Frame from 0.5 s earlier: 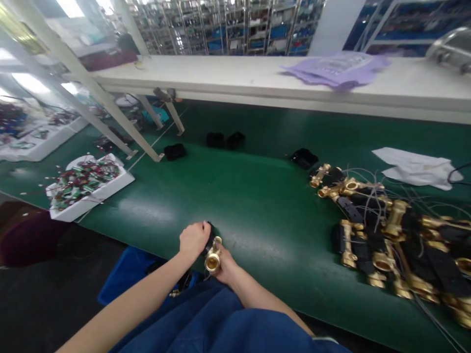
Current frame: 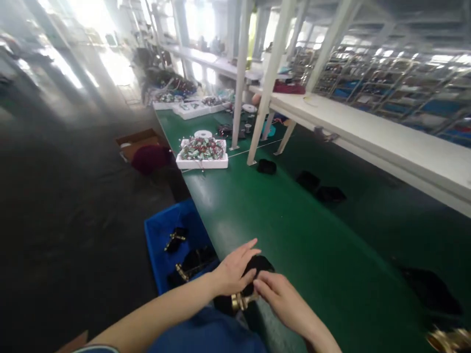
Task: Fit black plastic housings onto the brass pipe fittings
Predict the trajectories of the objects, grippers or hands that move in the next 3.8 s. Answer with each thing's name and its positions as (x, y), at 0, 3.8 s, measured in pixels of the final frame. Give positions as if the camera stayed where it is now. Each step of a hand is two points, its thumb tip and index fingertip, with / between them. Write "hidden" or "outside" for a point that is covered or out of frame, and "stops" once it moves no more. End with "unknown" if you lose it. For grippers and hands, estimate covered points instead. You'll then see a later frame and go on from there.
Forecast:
black plastic housing: (330, 195) (279, 238)
left hand: (256, 271)/(260, 255) (347, 237)/(335, 241)
right hand: (260, 279)/(267, 297) (460, 333)/(455, 337)

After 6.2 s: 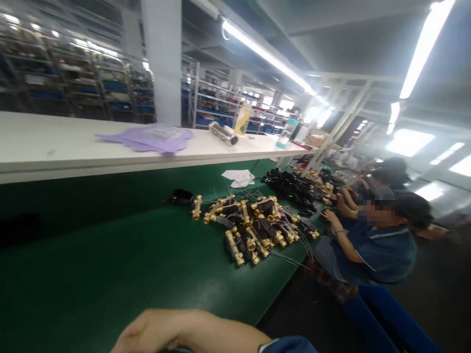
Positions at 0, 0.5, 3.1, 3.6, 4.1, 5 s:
black plastic housing: outside outside outside outside (17, 264) outside
black plastic housing: (18, 229) (18, 229) outside (96, 258) stops
black plastic housing: (181, 198) (181, 198) (171, 201) (156, 230) (141, 245) (141, 245)
brass pipe fitting: (197, 206) (197, 206) (197, 206) (197, 206) (195, 207) (150, 331)

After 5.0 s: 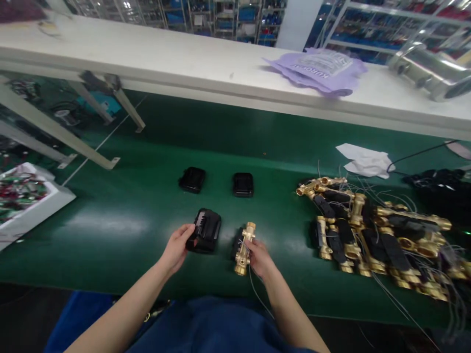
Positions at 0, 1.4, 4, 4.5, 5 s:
black plastic housing: (205, 231) (203, 272) hidden hidden hidden
black plastic housing: (243, 183) (243, 183) hidden (223, 198) (211, 206)
brass pipe fitting: (324, 205) (324, 205) (345, 211) (313, 213) (278, 215)
left hand: (195, 225)/(196, 228) (196, 253)/(197, 259) unknown

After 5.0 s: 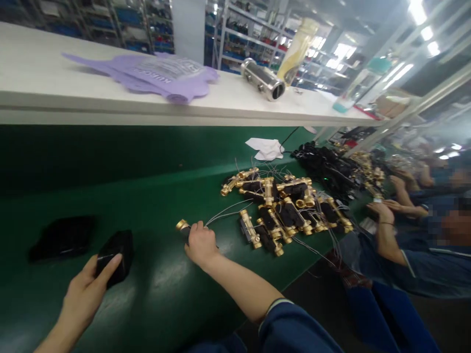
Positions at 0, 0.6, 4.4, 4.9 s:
black plastic housing: (116, 257) outside hidden hidden
brass pipe fitting: (191, 233) (161, 283) hidden hidden
left hand: (111, 262)/(108, 264) outside/(41, 349) unknown
right hand: (187, 243)/(194, 230) (159, 276)/(164, 275) (196, 276)/(195, 269) (232, 219)/(235, 223)

